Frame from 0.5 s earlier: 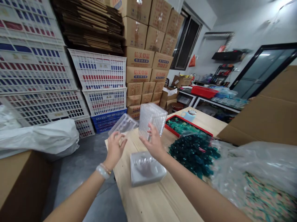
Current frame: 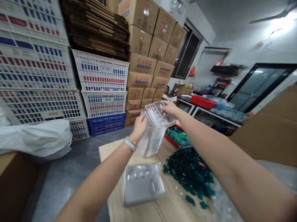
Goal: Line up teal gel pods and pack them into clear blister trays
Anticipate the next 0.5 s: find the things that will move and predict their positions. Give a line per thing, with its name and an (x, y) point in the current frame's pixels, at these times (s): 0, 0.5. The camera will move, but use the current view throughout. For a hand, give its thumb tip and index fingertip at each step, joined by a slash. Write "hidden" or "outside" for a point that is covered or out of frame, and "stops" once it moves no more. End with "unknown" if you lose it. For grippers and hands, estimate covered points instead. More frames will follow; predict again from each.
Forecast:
empty clear blister tray: (159, 115) (159, 105)
left hand: (145, 117)/(149, 116) (152, 107)/(152, 99)
right hand: (161, 108)/(160, 103) (165, 101)/(169, 91)

